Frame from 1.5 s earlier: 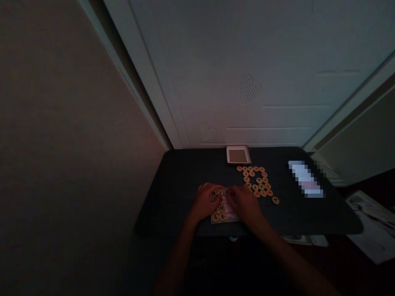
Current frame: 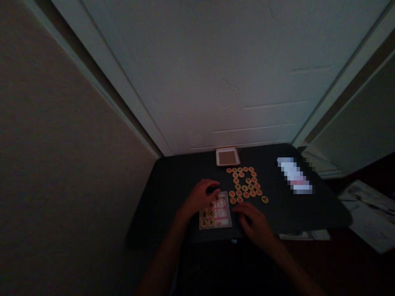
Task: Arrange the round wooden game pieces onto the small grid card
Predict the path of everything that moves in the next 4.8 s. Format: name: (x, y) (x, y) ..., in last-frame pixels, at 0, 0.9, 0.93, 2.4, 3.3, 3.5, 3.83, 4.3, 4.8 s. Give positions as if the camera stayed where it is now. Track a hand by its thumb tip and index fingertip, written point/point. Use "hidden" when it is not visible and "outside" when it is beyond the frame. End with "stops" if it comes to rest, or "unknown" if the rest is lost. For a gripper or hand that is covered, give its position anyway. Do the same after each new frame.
round wooden game piece: (235, 170) (234, 169) (234, 169) (234, 166) (241, 191) (241, 199) stops
left hand: (219, 191)/(220, 185) (236, 170)/(234, 171) (236, 170)/(234, 171) (236, 167)/(233, 166) (214, 191)/(215, 187) (215, 196)/(214, 191) (215, 196)/(216, 193) (216, 197)/(216, 192) (219, 200)/(217, 191)
right hand: (242, 216)/(233, 212) (269, 204)/(262, 201) (269, 204)/(262, 202) (271, 202)/(264, 200) (242, 194)/(242, 190) (239, 200)/(240, 197) (241, 201)/(242, 198) (242, 202)/(240, 200) (240, 204)/(239, 197)

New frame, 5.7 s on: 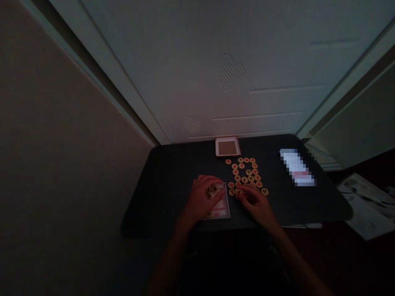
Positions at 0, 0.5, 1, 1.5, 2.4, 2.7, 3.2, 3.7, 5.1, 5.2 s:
round wooden game piece: (239, 192) (235, 191) (220, 187) stops
left hand: (224, 191)/(223, 184) (235, 193)/(233, 189) (219, 190)/(220, 188) (222, 191)/(222, 189) (221, 194)/(223, 188) (221, 194)/(222, 189) (208, 196)/(208, 187) (214, 190)/(216, 178) (211, 206)/(210, 190) (212, 197)/(212, 183)
right hand: (239, 196)/(236, 189) (239, 197)/(238, 193) (239, 196)/(235, 195) (238, 198)/(234, 197) (238, 199)/(233, 197) (238, 198)/(233, 198) (236, 199)/(232, 200) (237, 198)/(232, 198) stops

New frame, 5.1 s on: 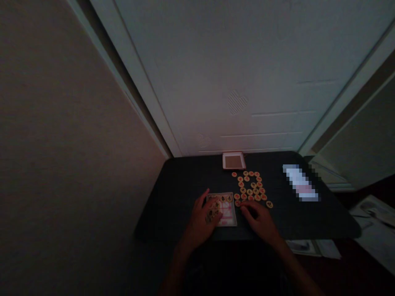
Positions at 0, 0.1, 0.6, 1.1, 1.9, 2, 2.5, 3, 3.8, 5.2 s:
left hand: (218, 215)/(217, 200) (219, 206)/(220, 194) (228, 202)/(230, 193) (224, 203)/(225, 193) (208, 195)/(209, 194) (207, 196)/(208, 193) (208, 198)/(210, 195) stops
right hand: (243, 209)/(239, 207) (243, 209)/(239, 207) (244, 207)/(240, 208) (244, 207)/(240, 208) (244, 206)/(241, 208) (244, 206)/(241, 208) (245, 206)/(242, 209) (243, 210)/(240, 213) (244, 174)/(248, 176) (270, 212)/(271, 206)

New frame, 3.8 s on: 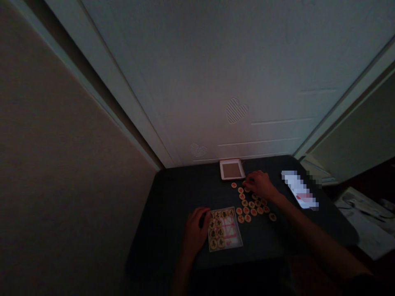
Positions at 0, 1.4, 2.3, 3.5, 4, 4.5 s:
right hand: (244, 183)/(247, 185) (274, 223)/(274, 217) (260, 212)/(254, 204) (258, 185)/(253, 185) (265, 199)/(261, 200) (273, 221)/(275, 221)

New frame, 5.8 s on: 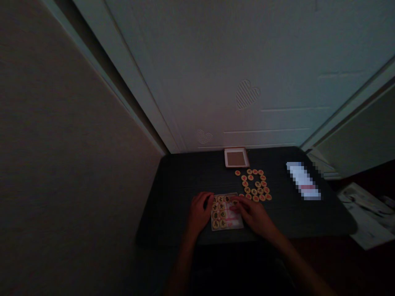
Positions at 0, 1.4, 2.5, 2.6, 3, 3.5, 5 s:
left hand: (212, 198)/(214, 196) (211, 197)/(214, 195) (211, 196)/(212, 195) (211, 197)/(212, 195) (212, 195)/(213, 194) (210, 196)/(210, 191) (249, 186)/(249, 188)
right hand: (237, 206)/(230, 200) (234, 213)/(230, 211) (244, 214)/(239, 211) (254, 213)/(250, 210) (280, 203)/(277, 200) (277, 203)/(272, 199) (275, 203)/(270, 201)

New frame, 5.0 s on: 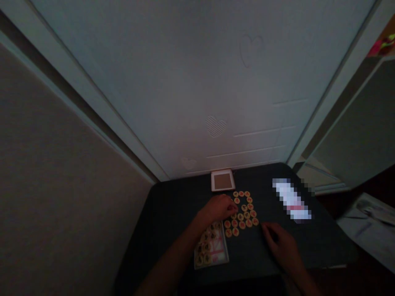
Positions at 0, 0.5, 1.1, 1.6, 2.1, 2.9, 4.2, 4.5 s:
round wooden game piece: (244, 208) (244, 208) (244, 205) (244, 205) (243, 201) (235, 222) (227, 224) (233, 221)
left hand: (235, 211)/(236, 214) (229, 199)/(234, 200) (244, 207)/(245, 206) (243, 208)/(244, 207) (244, 206)/(244, 202) (237, 228)/(239, 220) (228, 228)/(230, 223) (199, 222)/(202, 216)
right hand: (264, 229)/(260, 226) (264, 229)/(261, 227) (264, 229)/(261, 227) (265, 229)/(262, 226) (266, 227)/(263, 224) (239, 223)/(240, 230) (228, 228)/(228, 216) (234, 223)/(230, 212)

